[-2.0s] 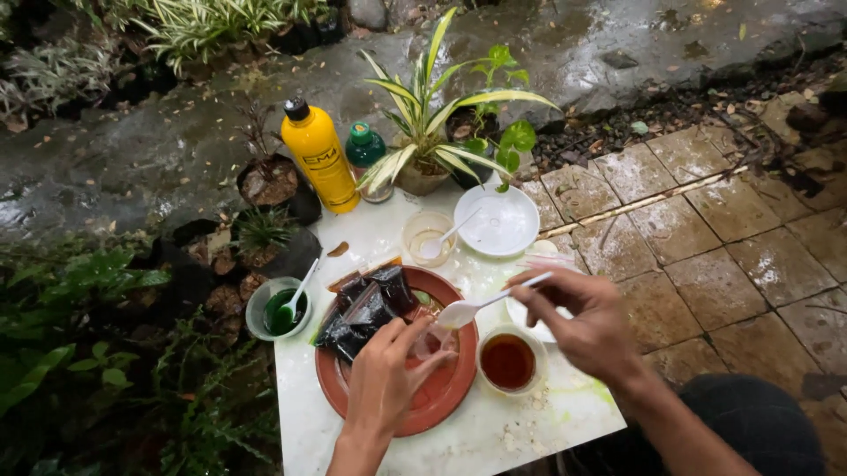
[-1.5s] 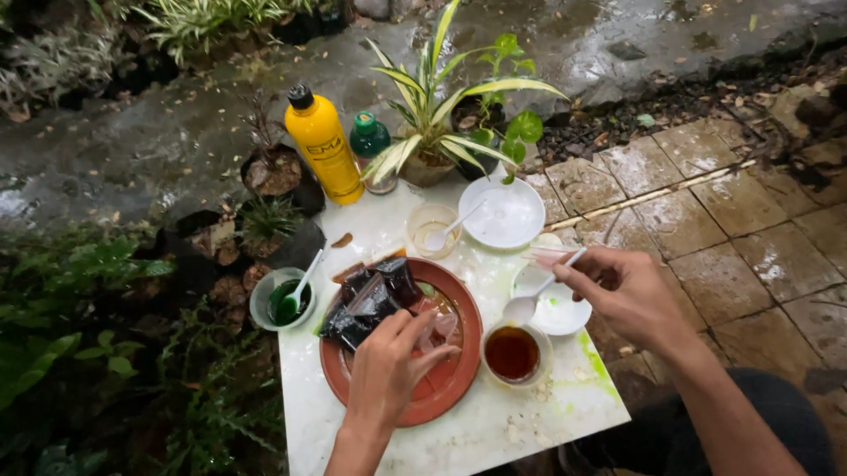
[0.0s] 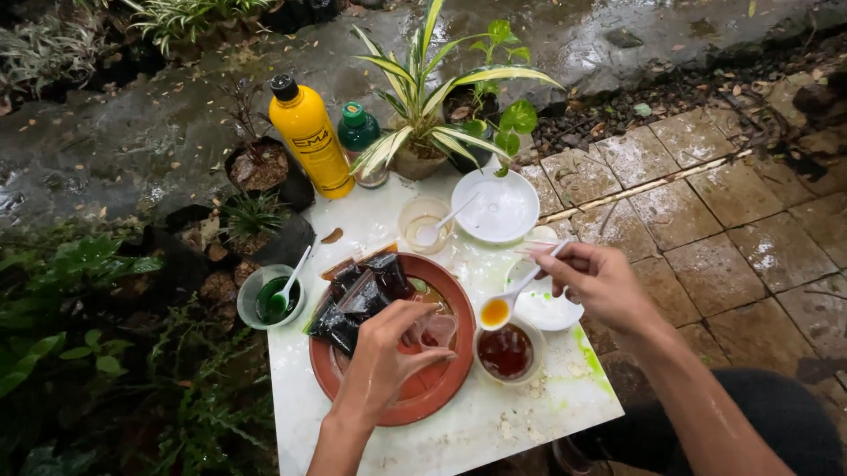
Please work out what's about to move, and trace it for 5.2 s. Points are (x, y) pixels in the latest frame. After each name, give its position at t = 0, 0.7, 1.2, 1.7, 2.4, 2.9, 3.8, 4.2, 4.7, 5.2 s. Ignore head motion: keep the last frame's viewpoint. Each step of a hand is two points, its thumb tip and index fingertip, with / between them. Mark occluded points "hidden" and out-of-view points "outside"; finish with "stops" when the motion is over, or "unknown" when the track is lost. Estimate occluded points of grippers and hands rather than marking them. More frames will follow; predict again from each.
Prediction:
white plastic spoon: (517, 290) (502, 276) (513, 318) (513, 320) (498, 288) (485, 283) (514, 323) (515, 320) (506, 292) (471, 289)
left hand: (455, 357)/(440, 308) (454, 350)/(437, 306) (461, 352)/(442, 298) (457, 351)/(441, 300) (453, 350)/(423, 276) (450, 349)/(415, 276) (456, 347)/(421, 273) stops
right hand: (543, 263)/(535, 263) (541, 268)/(533, 259) (523, 294)/(522, 299) (521, 297)/(521, 304) (526, 263)/(519, 266) (522, 276)/(511, 265) (517, 303)/(518, 312) (529, 293)/(524, 298) (534, 266)/(525, 266) (504, 281)/(495, 275)

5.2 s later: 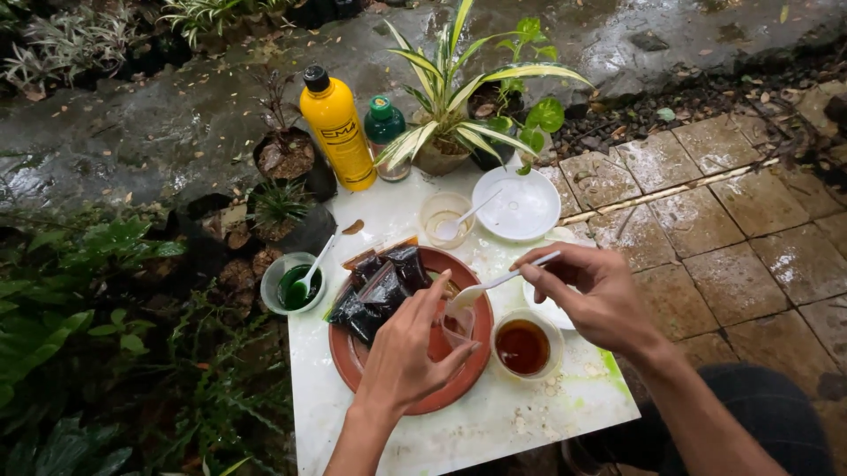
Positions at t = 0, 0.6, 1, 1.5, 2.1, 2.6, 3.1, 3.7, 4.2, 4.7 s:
white plastic spoon: (492, 283) (537, 302) (531, 312) (538, 313) (524, 278) (494, 289) (541, 294) (529, 316) (537, 309) (524, 279)
left hand: (477, 345)/(446, 270) (479, 345)/(458, 292) (478, 348)/(458, 295) (477, 346)/(459, 293) (479, 346)/(450, 270) stops
right hand: (526, 277)/(517, 271) (555, 284)/(547, 280) (537, 295)/(538, 298) (549, 290)/(547, 300) (555, 254)/(546, 262) (525, 285)/(516, 279) (563, 275)/(554, 266) (532, 296)/(535, 305) (556, 281)/(549, 284) (554, 254)/(546, 263)

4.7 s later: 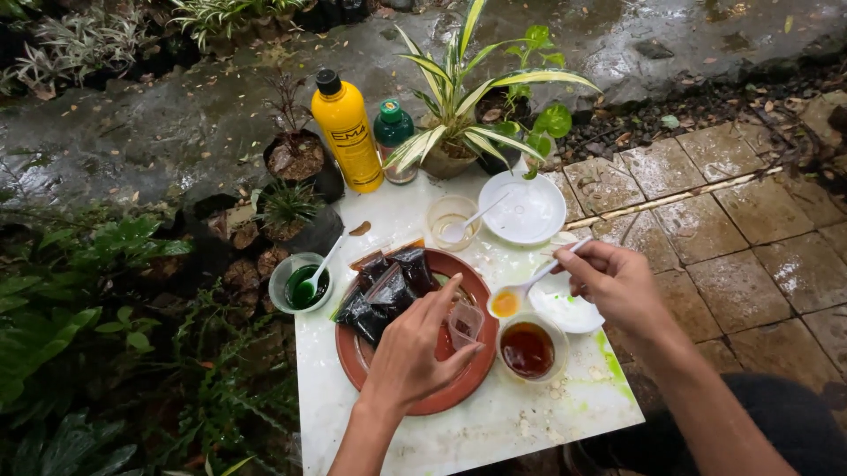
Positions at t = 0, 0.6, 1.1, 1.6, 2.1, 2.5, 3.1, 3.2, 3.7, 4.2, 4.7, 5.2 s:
white plastic spoon: (531, 282) (523, 272) (549, 273) (541, 314) (539, 321) (536, 327) (533, 300) (529, 298) (502, 282) (489, 298) (491, 307) (536, 278)
small clear plastic bag: (463, 325) (463, 322) (445, 320) (459, 318) (463, 315) (453, 325) (455, 326) (457, 327) (458, 330) (454, 327) (458, 325) (465, 324)
left hand: (482, 347)/(457, 274) (478, 346)/(457, 274) (448, 340)/(440, 260) (460, 343)/(456, 272) (466, 339)/(460, 276) (456, 340)/(454, 286) (459, 343)/(453, 282) (461, 345)/(460, 288) (465, 347)/(456, 277) (467, 351)/(442, 265) (461, 349)/(444, 267) (471, 341)/(445, 279)
right hand: (560, 257)/(552, 266) (564, 265)/(554, 260) (578, 258)/(568, 261) (548, 295)/(549, 302) (546, 298)/(547, 307) (550, 301)/(549, 308) (554, 275)/(546, 279) (550, 273)/(543, 275) (529, 260)/(523, 271) (509, 296)/(498, 289) (508, 307)/(496, 300) (576, 265)/(563, 261)

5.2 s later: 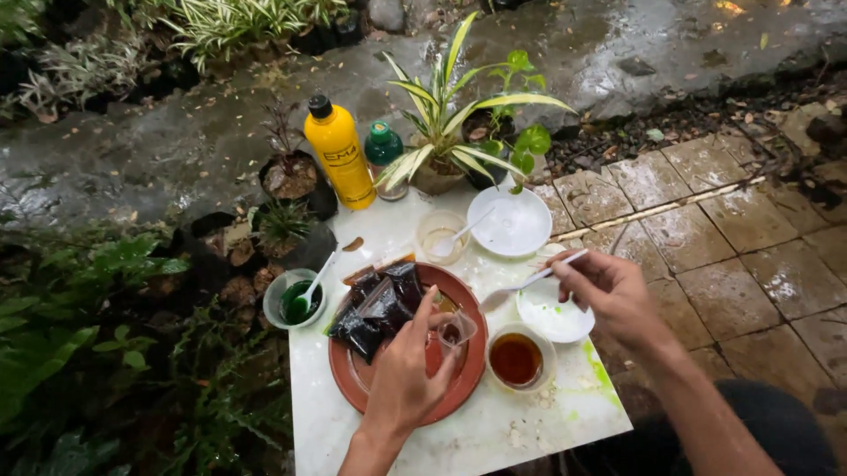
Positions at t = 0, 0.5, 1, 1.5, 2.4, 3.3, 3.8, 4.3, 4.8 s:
white plastic spoon: (523, 284) (528, 324) (532, 325) (517, 296) (483, 321) (486, 318) (531, 287) (534, 317) (527, 329)
left hand: (460, 348)/(433, 287) (467, 350)/(429, 283) (465, 349)/(430, 280) (467, 353)/(434, 281) (472, 361)/(458, 287) (459, 350)/(461, 319) (459, 353)/(455, 334) (456, 356)/(458, 351) (447, 349)/(452, 319)
right hand: (560, 271)/(549, 267) (537, 305)/(537, 311) (542, 302)/(540, 311) (546, 270)/(537, 277) (502, 318)/(489, 314) (512, 314)/(504, 307) (568, 279)/(558, 270) (549, 300)/(544, 293) (537, 308)/(538, 314)

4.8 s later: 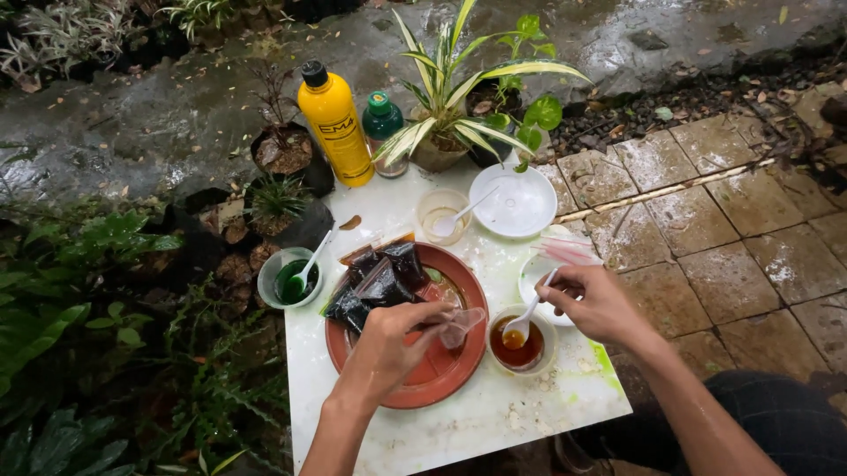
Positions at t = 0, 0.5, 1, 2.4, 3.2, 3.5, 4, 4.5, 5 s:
white plastic spoon: (528, 313) (531, 308) (515, 275) (533, 297) (526, 310) (528, 312) (532, 286) (494, 284) (533, 275)
left hand: (446, 333)/(452, 303) (440, 325)/(444, 289) (445, 323)/(444, 285) (445, 316)/(439, 274) (446, 316)/(439, 272) stops
right hand: (539, 292)/(539, 299) (549, 281)/(542, 290) (546, 252)/(539, 260) (550, 279)/(548, 279) (538, 294)/(537, 293) (544, 289)/(544, 295) (557, 261)/(552, 262) (520, 279)/(514, 271) (573, 262)/(566, 258)

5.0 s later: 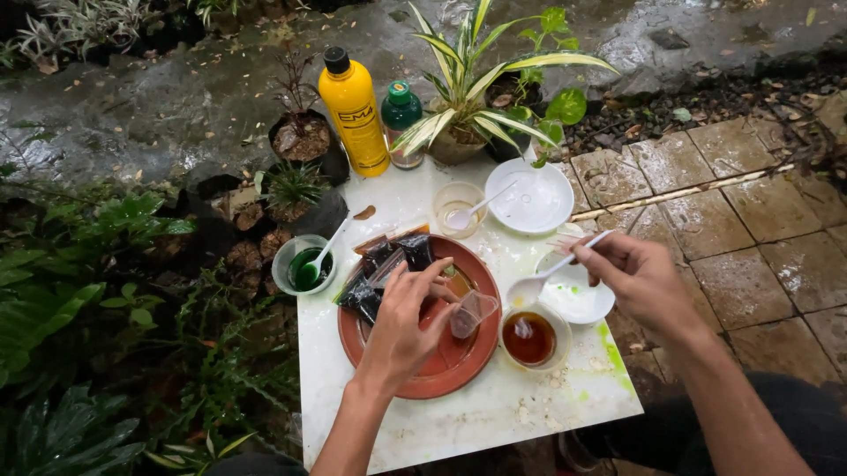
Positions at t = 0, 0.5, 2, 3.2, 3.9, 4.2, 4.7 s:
white plastic spoon: (549, 271) (543, 306) (507, 281) (544, 305) (538, 307) (540, 296) (517, 271)
right hand: (590, 259)/(583, 255) (560, 291)/(559, 292) (531, 273)/(525, 267) (559, 290)/(560, 290) (553, 279)/(551, 284) (562, 267)/(562, 274) (551, 254)/(548, 246)

